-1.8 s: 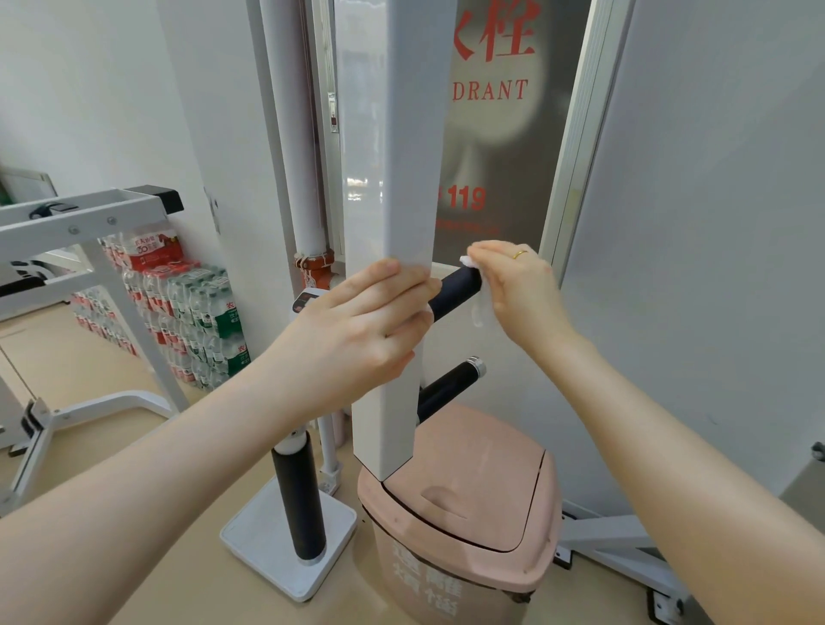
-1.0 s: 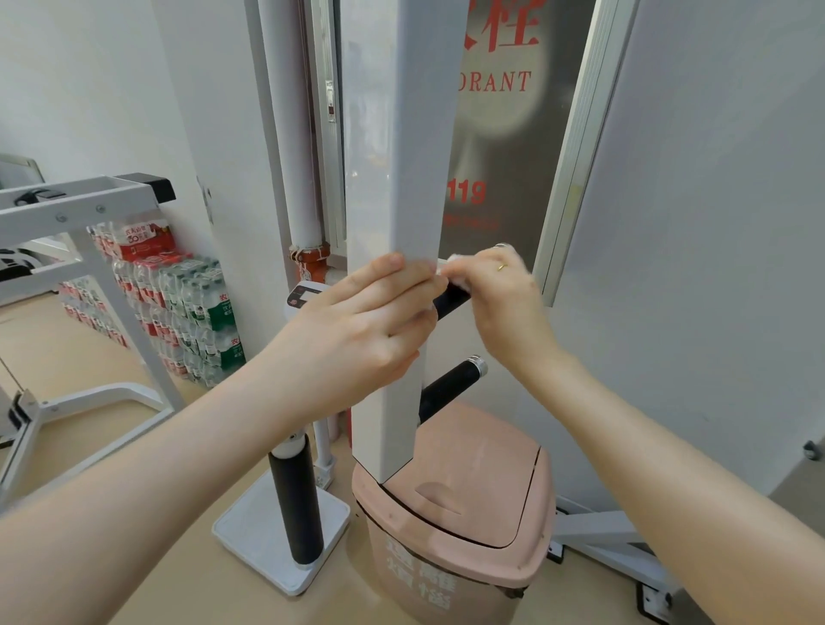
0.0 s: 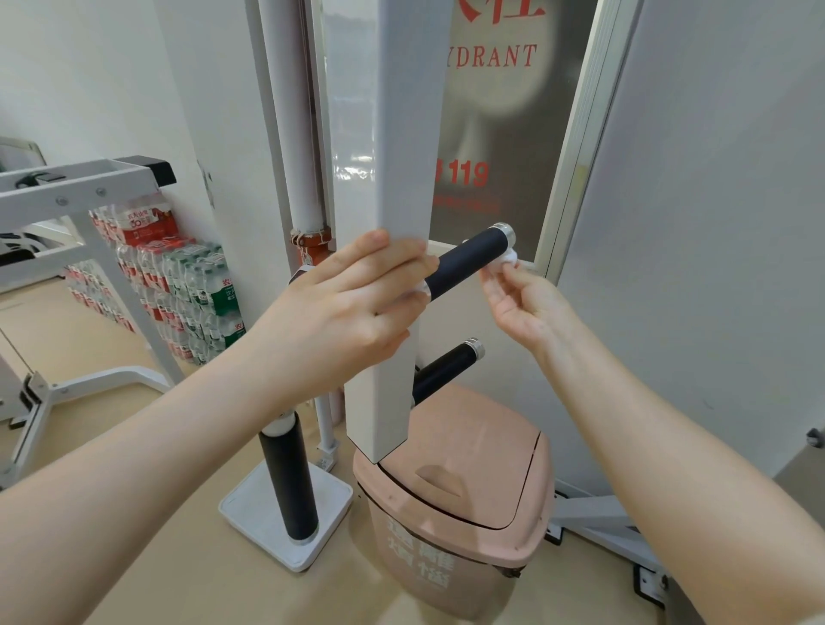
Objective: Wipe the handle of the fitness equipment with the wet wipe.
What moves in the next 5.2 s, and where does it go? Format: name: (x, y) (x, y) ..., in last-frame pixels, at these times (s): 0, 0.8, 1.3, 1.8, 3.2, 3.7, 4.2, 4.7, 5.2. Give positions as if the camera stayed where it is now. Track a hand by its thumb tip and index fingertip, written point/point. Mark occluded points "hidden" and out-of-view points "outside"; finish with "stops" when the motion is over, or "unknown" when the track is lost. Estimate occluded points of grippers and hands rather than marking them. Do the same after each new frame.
white wet wipe: (503, 260) (444, 250) (454, 245) (493, 268) hidden (489, 218) (470, 428) hidden hidden
left hand: (399, 298)/(405, 286) (401, 302)/(405, 287) (398, 304)/(401, 290) (400, 290)/(400, 292) (404, 289)/(407, 288) (398, 293)/(404, 290) (402, 412)/(433, 376) unknown
right hand: (496, 266)/(501, 255) (458, 274)/(458, 252) (464, 279)/(458, 262) (484, 280)/(486, 267) (453, 291)/(415, 277) (521, 251)/(490, 218) (499, 432)/(474, 408) unknown

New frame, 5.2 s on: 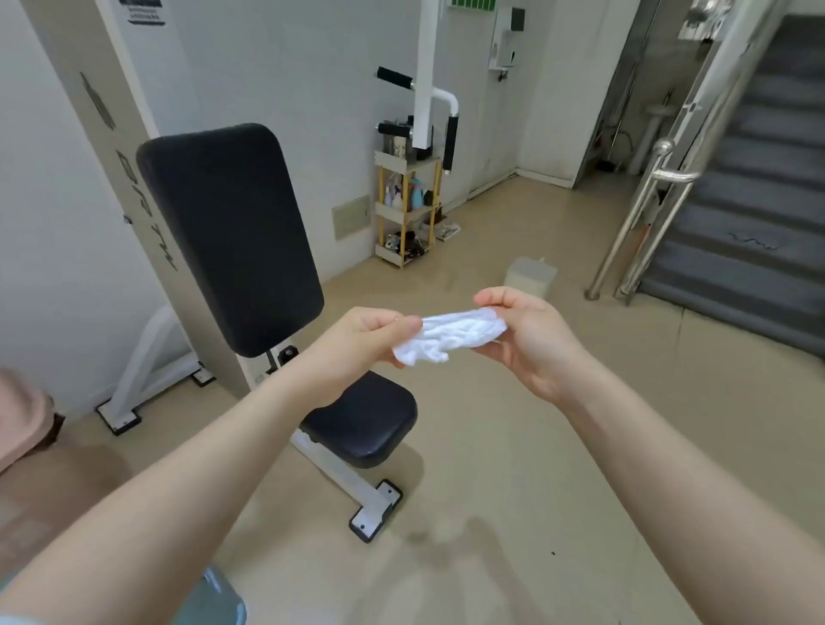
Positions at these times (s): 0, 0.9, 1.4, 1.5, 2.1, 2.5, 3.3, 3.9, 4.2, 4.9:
white wet wipe: (447, 334) (517, 183) (493, 142) (483, 145) (458, 150) (458, 142) (457, 134) (458, 154) (457, 139) (439, 149)
left hand: (420, 322)/(417, 358) (503, 180)/(504, 179) (486, 150)/(497, 147) (469, 136)/(478, 133) (454, 121)/(451, 116) (455, 121)/(456, 112) (452, 123)/(455, 111) (452, 124)/(449, 115) (450, 125)/(451, 113) (435, 130)/(440, 122)
right hand: (480, 319)/(473, 306) (526, 186)/(527, 178) (487, 144)/(486, 143) (482, 140)/(479, 141) (458, 145)/(449, 148) (454, 134)/(455, 137) (452, 134)/(451, 124) (453, 154)/(452, 143) (451, 140)/(451, 128) (452, 161)/(448, 159)

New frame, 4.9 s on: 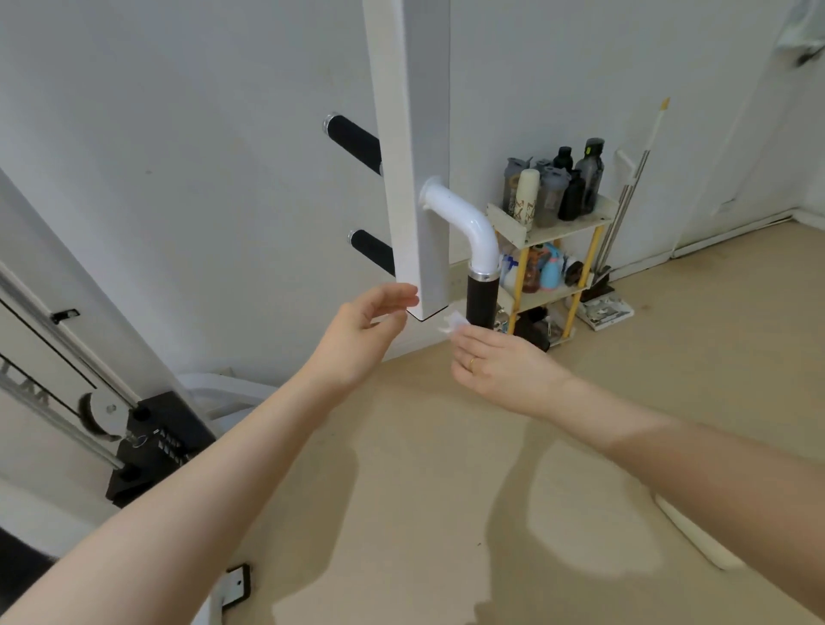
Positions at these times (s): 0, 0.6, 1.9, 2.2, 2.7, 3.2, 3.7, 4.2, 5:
white wet wipe: (455, 323) (486, 271) (509, 312) (501, 298) (489, 359) (480, 292) (479, 363) (503, 267) (508, 320)
left hand: (399, 312)/(422, 289) (425, 338)/(447, 327) (496, 280)/(490, 250) (485, 285)/(490, 255) (488, 287)/(490, 263) (479, 289)/(485, 265) (472, 292)/(476, 270) (464, 267)/(486, 256) (480, 271)/(499, 256)
right hand: (483, 360)/(473, 355) (515, 315)/(497, 295) (483, 298)/(472, 307) (489, 271)/(468, 294) (476, 335)/(458, 370) (481, 288)/(458, 262) (471, 355)/(454, 331) (507, 302)/(489, 286) (534, 319)/(506, 323)

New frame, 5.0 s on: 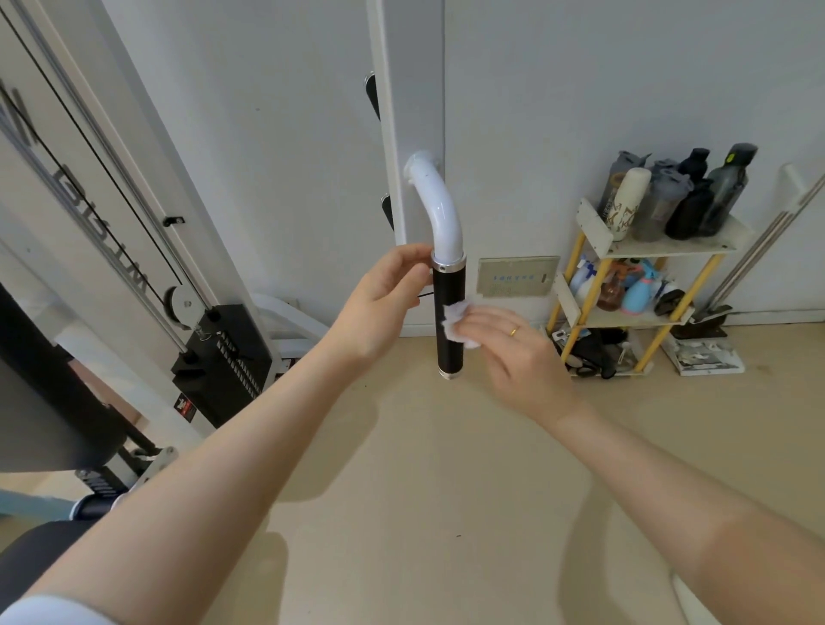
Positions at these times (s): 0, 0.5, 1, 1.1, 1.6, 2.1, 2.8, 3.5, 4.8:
white wet wipe: (458, 322) (436, 338) (423, 298) (418, 298) (469, 288) (448, 237) (407, 226) (359, 212) (354, 242)
left hand: (422, 263)/(443, 252) (412, 280)/(411, 263) (402, 277)/(393, 247) (412, 262)/(383, 210) (501, 229)/(491, 227) (450, 237)/(422, 228) (423, 193)/(384, 237) (413, 216)/(390, 240) (401, 208)/(374, 253)
right hand: (486, 330)/(456, 325) (435, 327)/(409, 323) (410, 283)/(388, 274) (410, 296)/(386, 286) (472, 275)/(455, 277) (467, 228)/(445, 223) (366, 237)/(343, 245) (379, 231)/(350, 238) (352, 244)/(344, 237)

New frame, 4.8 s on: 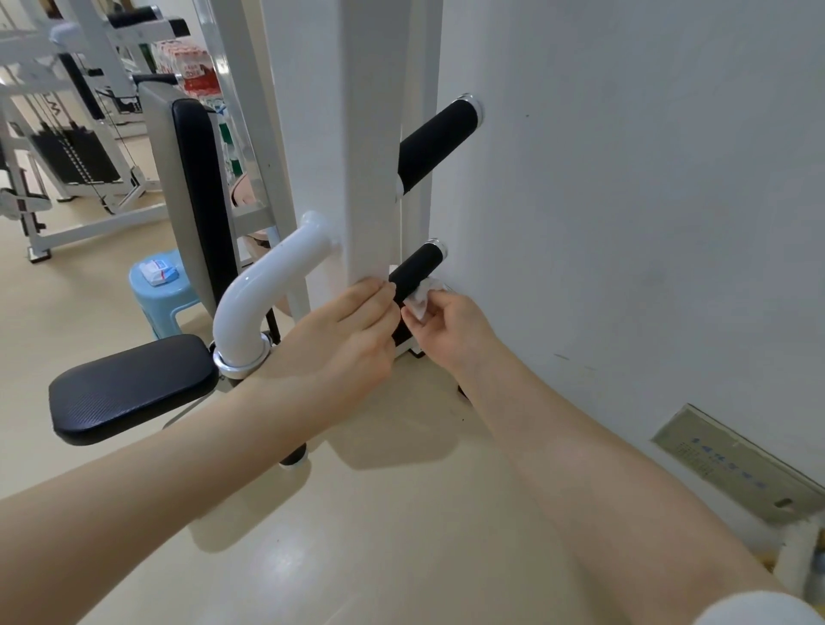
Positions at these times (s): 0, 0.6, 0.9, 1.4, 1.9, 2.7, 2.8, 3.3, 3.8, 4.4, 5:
white wet wipe: (420, 298) (407, 254) (423, 251) (433, 259) (445, 209) (473, 96) (472, 96) (467, 99) (485, 116) (504, 157) (463, 213)
left hand: (381, 306)/(376, 329) (377, 306)/(368, 331) (376, 309)/(367, 332) (396, 206)/(395, 174) (457, 246)/(442, 202) (410, 223)/(399, 188) (411, 229)/(399, 195) (415, 223)/(402, 203) (414, 216)/(395, 203) (420, 222)/(401, 212) (430, 229)/(415, 217)
right hand: (416, 298)/(414, 286) (421, 289)/(407, 267) (421, 301)/(416, 271) (453, 276)/(442, 261) (475, 194)/(453, 164) (485, 149)/(461, 125) (461, 161)/(432, 138) (505, 139)/(472, 114) (482, 165)/(481, 124) (499, 145)/(501, 153) (443, 210)/(440, 189)

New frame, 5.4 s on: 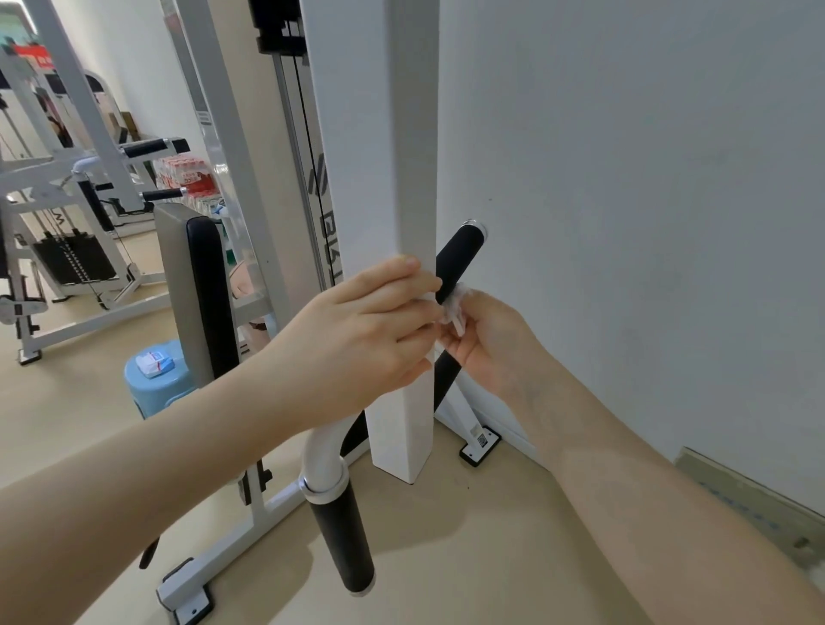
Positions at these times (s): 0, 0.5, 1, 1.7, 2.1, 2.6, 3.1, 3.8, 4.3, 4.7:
white wet wipe: (454, 309) (443, 285) (433, 260) (437, 244) (499, 251) (461, 270) (456, 279) (465, 225) (434, 254) (443, 232)
left hand: (426, 334)/(416, 319) (416, 327)/(401, 323) (418, 336)/(406, 328) (417, 333)/(405, 327) (412, 328)/(397, 326) (408, 319)/(393, 331) (408, 323)/(392, 334) (404, 323)/(388, 338) (413, 324)/(393, 339) (415, 327)/(394, 339)
right hand: (453, 304)/(452, 299) (432, 246)/(422, 265) (438, 253)/(411, 268) (451, 236)/(429, 245) (524, 270)/(513, 255) (450, 266)/(445, 273) (458, 271)/(452, 289) (454, 227)/(447, 214) (446, 251)/(414, 260) (448, 248)/(419, 260)

